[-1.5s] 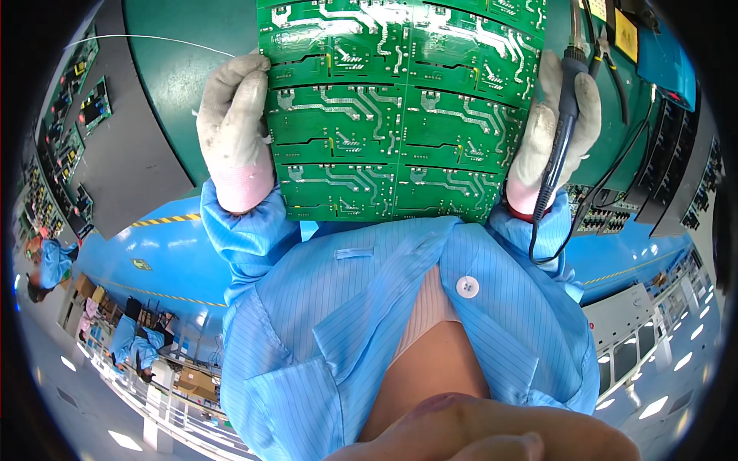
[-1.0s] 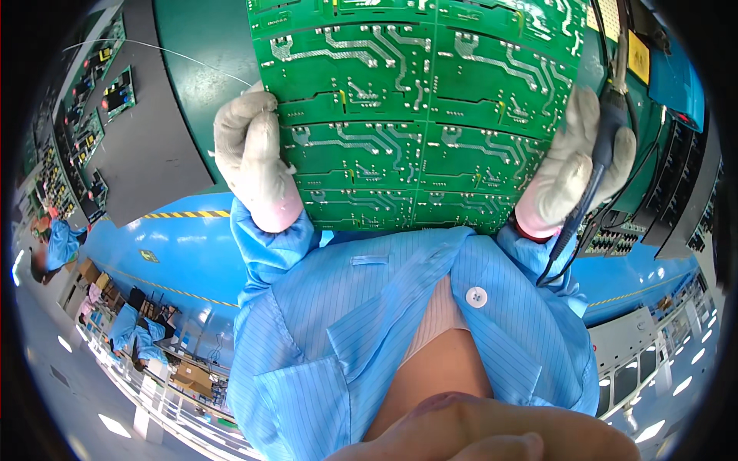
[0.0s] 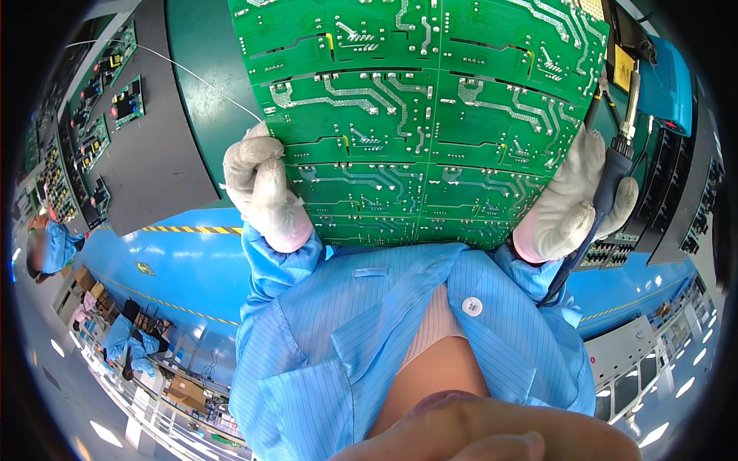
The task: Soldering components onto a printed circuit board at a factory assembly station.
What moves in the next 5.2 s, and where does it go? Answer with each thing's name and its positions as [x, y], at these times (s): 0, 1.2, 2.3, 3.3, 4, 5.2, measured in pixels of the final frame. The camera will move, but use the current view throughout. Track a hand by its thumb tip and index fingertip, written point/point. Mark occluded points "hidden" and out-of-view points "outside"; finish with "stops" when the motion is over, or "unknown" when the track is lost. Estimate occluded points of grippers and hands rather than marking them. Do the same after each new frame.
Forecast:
green circuit board panel: [436, 86] [408, 91] [402, 95] [414, 107] hidden [484, 121]
soldering iron with dark blue handle: [615, 171] [625, 190] [624, 176] [582, 101] hidden [593, 149]
thin silver solder wire: [179, 66] [171, 62] [167, 56] [188, 62] hidden hidden
left hand: [278, 158]/[276, 154] [264, 164]/[266, 143] [254, 145]/[259, 126] [279, 115]/[284, 99] [399, 396]/outside [308, 89]/[270, 43]
right hand: [592, 210]/[637, 186] [584, 245]/[641, 208] [598, 243]/[642, 173] [580, 124]/[600, 77] [603, 157]/[639, 127] [561, 173]/[610, 136]

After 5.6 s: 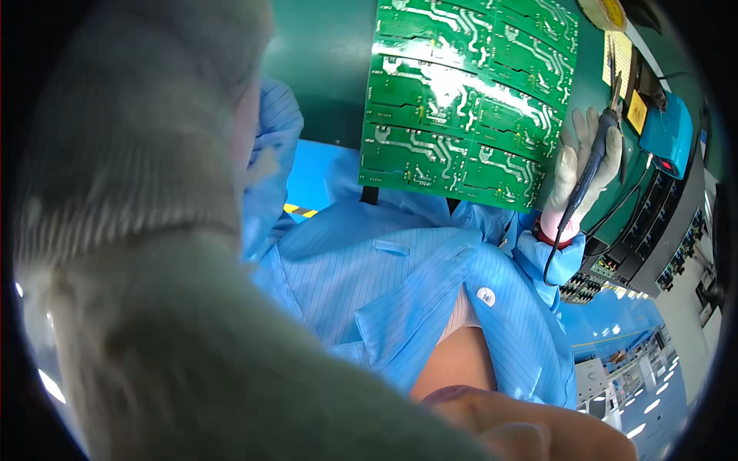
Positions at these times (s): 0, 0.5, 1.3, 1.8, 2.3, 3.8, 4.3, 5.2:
green circuit board panel: [482, 76] [482, 76] [482, 76] [482, 76] [505, 75] [496, 70] [485, 70] [477, 84]
soldering iron with dark blue handle: [601, 141] [632, 182] [623, 156] [594, 140] [602, 151] [602, 144] [598, 137] [596, 160]
thin silver solder wire: hidden [252, 9] [252, 9] [252, 9] [252, 9] [252, 9] [252, 9] outside
left hand: [377, 371]/outside [387, 371]/outside [401, 379]/[473, 456] [350, 91]/[337, 45] [384, 125]/[392, 46] [383, 113]/[389, 42] outside [353, 57]/[355, 37]
right hand: [566, 147]/[619, 128] [613, 172]/[650, 158] [597, 163]/[637, 143] [556, 156]/[610, 129] [575, 163]/[618, 146] [577, 158]/[620, 144] [567, 160]/[614, 136] [565, 188]/[609, 166]

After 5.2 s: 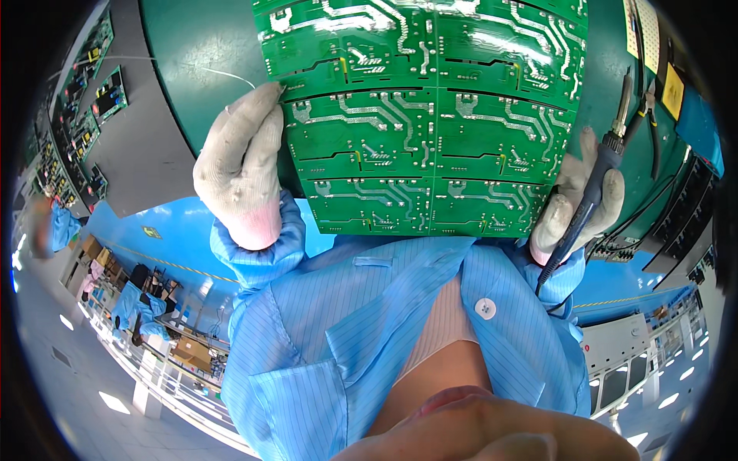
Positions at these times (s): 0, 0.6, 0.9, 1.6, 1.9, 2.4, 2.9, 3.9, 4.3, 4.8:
green circuit board panel: [436, 83] [418, 78] [409, 72] [404, 70] [405, 71] [380, 62] [397, 62] stops
soldering iron with dark blue handle: [603, 167] [591, 170] [587, 165] [585, 166] [590, 168] [682, 249] [681, 267] [607, 161] [615, 123] [617, 102]
thin silver solder wire: [184, 63] [184, 35] [178, 48] [178, 21] [177, 26] [172, 40] [165, 43] [138, 83] [73, 302] [89, 355]
left hand: [272, 115]/[267, 91] [260, 121]/[257, 106] [253, 120]/[247, 104] [247, 111]/[242, 99] [243, 110]/[238, 98] [237, 106]/[232, 95] [260, 98]/[253, 83] [248, 112]/[241, 98] [280, 119]/[273, 103] [272, 147]/[269, 130]
right hand: [558, 206]/[620, 175] [546, 202]/[613, 174] [537, 196]/[608, 171] [541, 201]/[602, 168] [545, 207]/[603, 171] [626, 342]/[700, 254] [648, 342]/[699, 261] [614, 209]/[625, 147] [641, 165]/[630, 103] [627, 137]/[613, 78]

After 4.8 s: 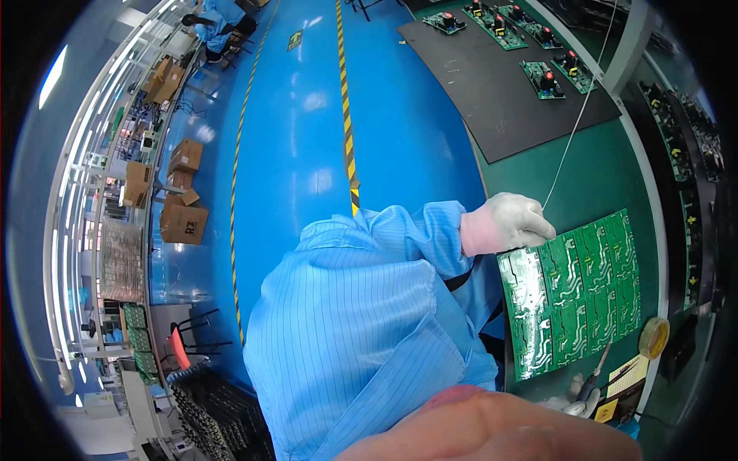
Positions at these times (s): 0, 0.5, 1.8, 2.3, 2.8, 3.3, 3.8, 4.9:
green circuit board panel: [579, 294] [579, 294] [579, 294] [579, 294] [576, 297] [590, 302] [593, 309] [602, 292]
soldering iron with dark blue handle: [588, 392] [582, 397] [580, 393] [588, 404] [580, 379] [585, 391] [588, 407] [596, 405]
thin silver solder wire: [579, 118] [603, 198] [606, 242] [590, 150] [595, 164] [600, 178] [604, 193] [642, 153]
left hand: [539, 242]/[548, 240] [553, 269]/[562, 269] [571, 302]/[579, 306] [562, 210]/[559, 203] [588, 222]/[591, 221] [585, 203]/[590, 202] [593, 205]/[600, 198] [588, 198]/[591, 198]
right hand: [580, 404]/[594, 385] [580, 414]/[594, 396] [586, 399]/[584, 385] [578, 414]/[596, 408] [573, 369]/[592, 381] [570, 391]/[592, 399] [569, 408]/[591, 421] [571, 408]/[598, 413]

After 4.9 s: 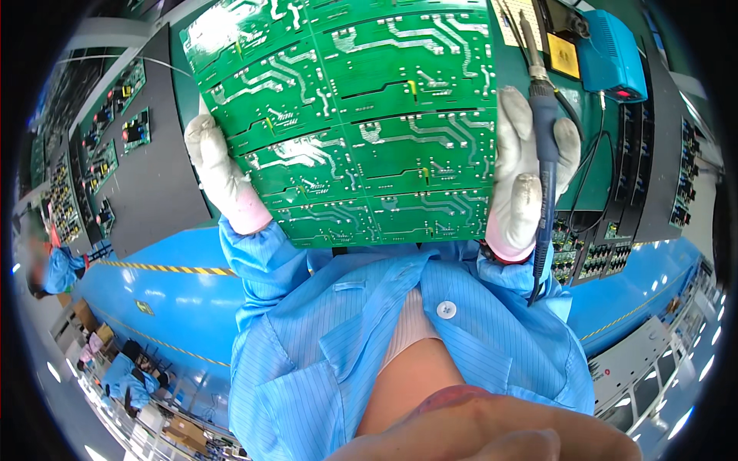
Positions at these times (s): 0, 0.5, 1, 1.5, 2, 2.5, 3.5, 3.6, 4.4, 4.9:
green circuit board panel: [334, 98] [335, 99] [337, 103] [360, 110] [372, 111] [380, 107] [387, 126] [386, 132] [377, 149] [375, 150]
soldering iron with dark blue handle: [544, 121] [549, 120] [559, 120] [557, 98] [554, 92] [550, 85] [573, 93] [575, 98] [592, 115] [596, 119]
left hand: [205, 132]/[211, 117] [208, 117]/[220, 96] [211, 107]/[233, 83] [207, 104]/[223, 80] [210, 96]/[235, 67] [212, 95]/[232, 67] [181, 112]/[194, 82] [185, 113]/[196, 83] [181, 125]/[193, 89] [200, 106]/[232, 70]
right hand: [528, 182]/[564, 113] [542, 182]/[568, 98] [545, 167]/[579, 97] [572, 140]/[578, 83] [574, 129]/[566, 78] [575, 118]/[563, 71] [592, 133]/[592, 90] [595, 142]/[598, 95] [610, 170]/[614, 116] [618, 179]/[617, 119]

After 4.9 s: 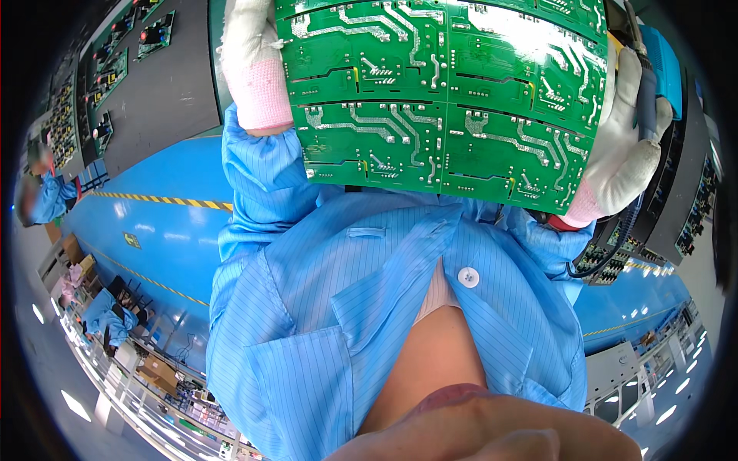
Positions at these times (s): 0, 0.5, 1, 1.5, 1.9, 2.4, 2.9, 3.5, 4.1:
green circuit board panel: [447, 46] [424, 37] [423, 44] [423, 44] [423, 44] [423, 44] [426, 43] [405, 43] [394, 45]
soldering iron with dark blue handle: [647, 98] [577, 61] [559, 109] [476, 143] [473, 143] [490, 139] [551, 85] [571, 98] [580, 102]
thin silver solder wire: hidden hidden [277, 25] [301, 29] [308, 30] [272, 28] [271, 10] outside outside
left hand: outside outside [342, 68]/[348, 56] [363, 79]/[371, 72] [366, 77]/[372, 72] [337, 64]/[342, 55] [311, 8]/outside [280, 11]/outside [276, 9]/outside
right hand: [661, 158]/[664, 106] [584, 78]/[591, 48] [559, 145]/[570, 112] [468, 165]/[478, 137] [466, 159]/[476, 140] [484, 180]/[497, 143] [530, 90]/[558, 66] [543, 122]/[592, 93] [565, 140]/[602, 91]

